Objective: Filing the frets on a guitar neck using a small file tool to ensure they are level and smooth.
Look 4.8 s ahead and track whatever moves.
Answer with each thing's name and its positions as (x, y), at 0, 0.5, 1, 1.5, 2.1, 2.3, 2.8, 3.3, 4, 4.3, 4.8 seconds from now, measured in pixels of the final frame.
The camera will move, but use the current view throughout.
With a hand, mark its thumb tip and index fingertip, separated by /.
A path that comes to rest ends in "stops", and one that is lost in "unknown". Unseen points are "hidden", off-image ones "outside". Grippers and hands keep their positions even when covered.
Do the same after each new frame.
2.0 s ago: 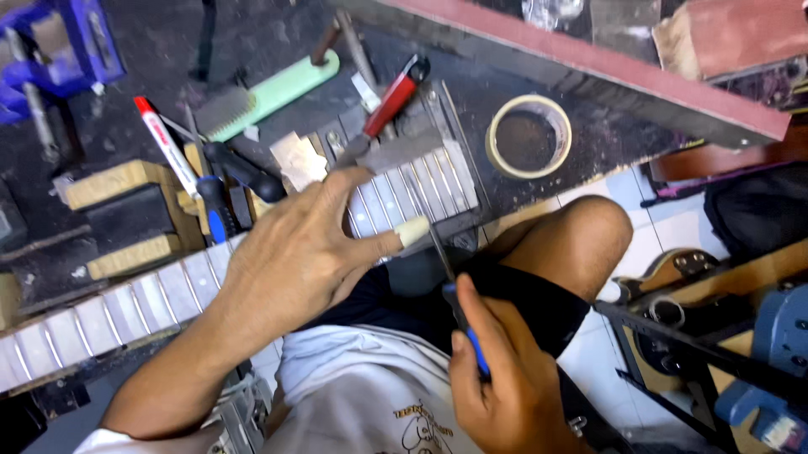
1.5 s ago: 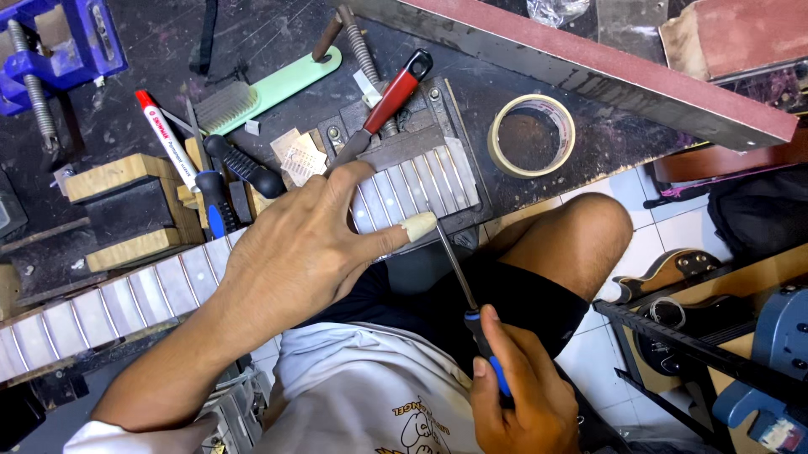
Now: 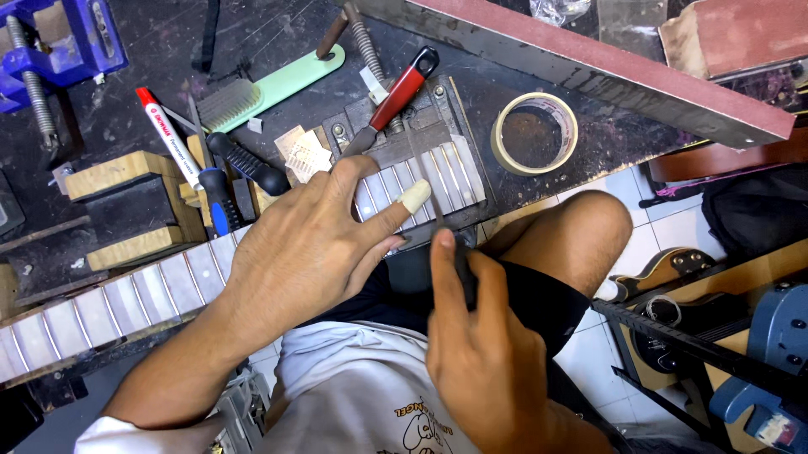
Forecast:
small file with black and blue handle: (441, 221) (445, 237) (457, 267) (446, 237) (467, 253) (468, 269) (462, 255) (467, 263) (463, 239) (464, 257) (457, 245)
left hand: (394, 244)/(412, 195) (394, 242)/(404, 191) (395, 239)/(405, 190) (398, 242)/(406, 191) (395, 239)/(406, 191) (395, 240)/(407, 189) (396, 237)/(409, 179) (395, 239)/(405, 189) (379, 228)/(402, 217) (380, 229)/(410, 215) (380, 235)/(408, 220)
right hand: (450, 297)/(443, 238) (452, 319)/(448, 254) (477, 314)/(460, 276) (466, 307)/(450, 253) (501, 314)/(488, 255) (504, 330)/(492, 276) (488, 314)/(472, 263) (499, 320)/(481, 267) (498, 294)/(484, 239) (497, 312)/(487, 260) (486, 298)/(477, 250)

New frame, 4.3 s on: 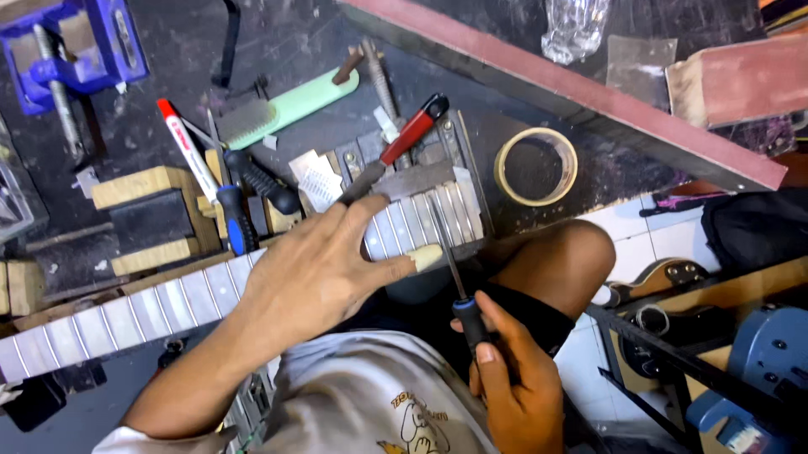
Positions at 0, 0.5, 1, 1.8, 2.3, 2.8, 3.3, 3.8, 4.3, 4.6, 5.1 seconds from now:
small file with black and blue handle: (461, 291) (455, 283) (453, 282) (465, 328) (459, 312) (452, 293) (452, 315) (453, 299) (460, 324) (453, 299) (465, 333)
left hand: (386, 265)/(413, 254) (385, 271)/(411, 258) (399, 282)/(430, 257) (384, 272)/(417, 254) (387, 272)/(420, 249) (378, 271)/(412, 252) (391, 276)/(416, 257) (393, 272)/(419, 250) (374, 268)/(424, 257) (387, 276)/(409, 264) (378, 273)/(416, 262)
right hand: (488, 346)/(482, 296) (478, 334)/(473, 288) (470, 333)/(466, 289) (473, 374)/(474, 341) (461, 365)/(463, 329) (457, 346)/(461, 308) (458, 363)/(464, 331) (460, 346)/(469, 307) (466, 376)/(477, 338) (462, 349)/(468, 307) (476, 386)/(484, 347)

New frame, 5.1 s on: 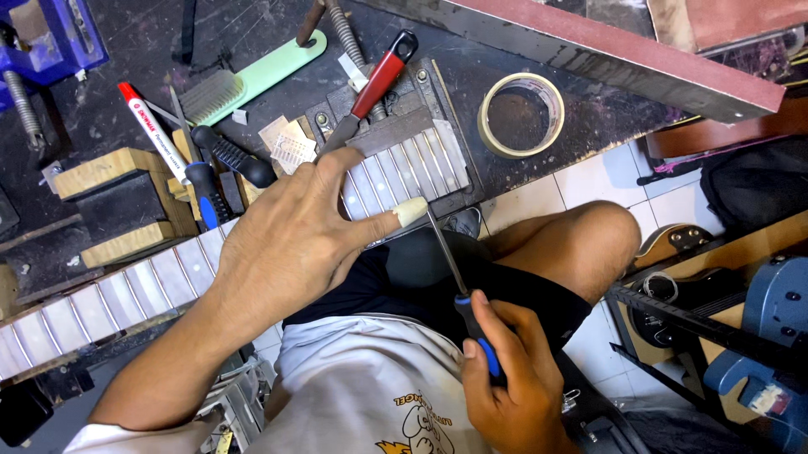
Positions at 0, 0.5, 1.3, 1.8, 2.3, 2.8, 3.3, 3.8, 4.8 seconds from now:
small file with black and blue handle: (460, 285) (454, 277) (452, 265) (450, 269) (456, 275) (450, 245) (455, 253) (434, 221) (436, 209)
left hand: (361, 230)/(400, 214) (376, 226)/(413, 200) (373, 226)/(411, 200) (377, 227)/(403, 196) (369, 227)/(405, 209) (375, 231)/(402, 208) (373, 228)/(412, 200) (380, 224)/(398, 199) (382, 226)/(394, 178)
right hand: (476, 340)/(481, 297) (472, 332)/(474, 287) (469, 320)/(475, 272) (464, 323)/(469, 277) (473, 332)/(477, 285) (477, 304)/(476, 252) (481, 317)/(477, 261) (445, 287)/(443, 230) (472, 264)/(454, 213)

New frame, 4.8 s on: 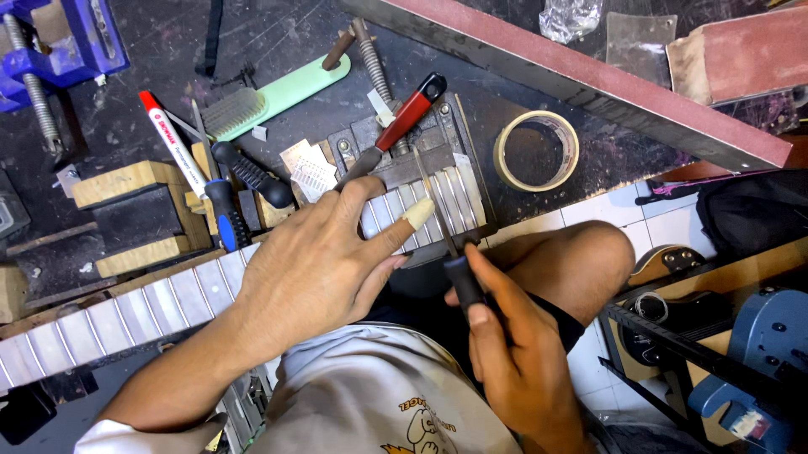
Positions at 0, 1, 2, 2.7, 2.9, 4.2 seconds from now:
small file with black and blue handle: (451, 246) (452, 254) (451, 282) (464, 294) (459, 302) (445, 314)
left hand: (397, 260)/(412, 214) (399, 260)/(406, 219) (402, 263)/(398, 223) (398, 267)/(403, 223) (396, 266)/(393, 231) (395, 273)/(397, 250)
right hand: (483, 304)/(467, 250) (475, 314)/(471, 255) outside/(485, 295) (496, 365)/(484, 298) (486, 371)/(478, 307) (451, 378)/(452, 329)

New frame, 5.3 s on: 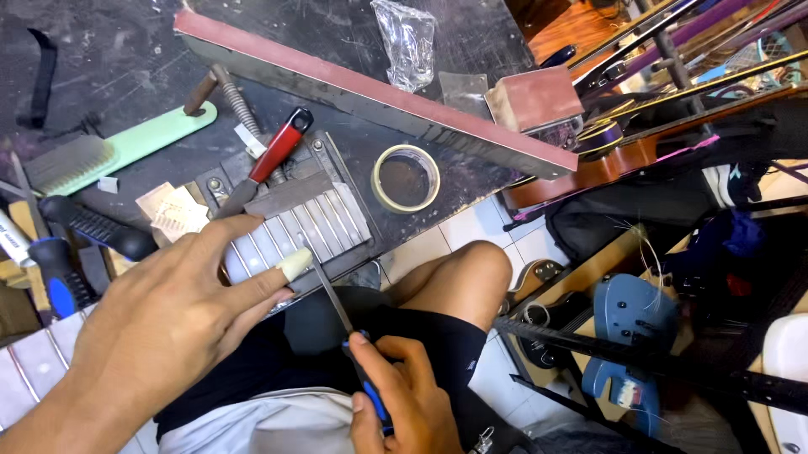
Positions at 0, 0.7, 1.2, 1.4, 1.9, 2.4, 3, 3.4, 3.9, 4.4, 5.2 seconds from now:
small file with black and blue handle: (345, 323) (341, 319) (343, 323) (359, 336) (354, 327) (330, 273) (319, 258) (328, 284) (354, 327) (367, 303) (342, 281)
left hand: (278, 297)/(279, 272) (286, 288)/(289, 276) (288, 288)/(284, 272) (288, 284)/(274, 249) (286, 285)/(285, 260) (295, 291)/(283, 249) (290, 296)/(297, 256) (288, 295)/(294, 270) (272, 286)/(311, 261) (293, 287)/(286, 262) (294, 281)/(308, 229)
right hand: (366, 396)/(357, 337) (360, 388)/(353, 330) (361, 384)/(357, 333) (379, 394)/(371, 346) (370, 383)/(362, 335) (337, 362)/(334, 291) (333, 335)/(327, 271) (343, 354)/(330, 298) (366, 384)/(356, 338) (396, 358)/(390, 307) (376, 333)/(361, 282)

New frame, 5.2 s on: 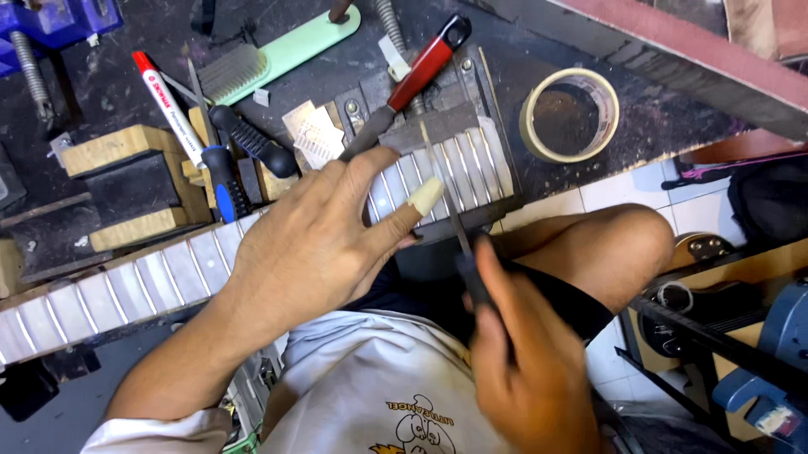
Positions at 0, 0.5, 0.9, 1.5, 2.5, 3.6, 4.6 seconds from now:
small file with black and blue handle: (463, 243) (479, 281) (454, 222) (455, 213) (462, 238) (472, 288) (475, 278)
left hand: (410, 232)/(433, 178) (410, 226)/(416, 201) (408, 231)/(415, 183) (411, 232)/(420, 193) (412, 240)/(422, 221) (407, 239)/(428, 226) (402, 239)/(416, 231)
right hand: (493, 311)/(486, 250) (510, 341)/(499, 282) (473, 302)/(466, 242) (467, 284)/(461, 220) (491, 297)/(485, 239) (499, 348)/(491, 292) (499, 336)/(493, 285)

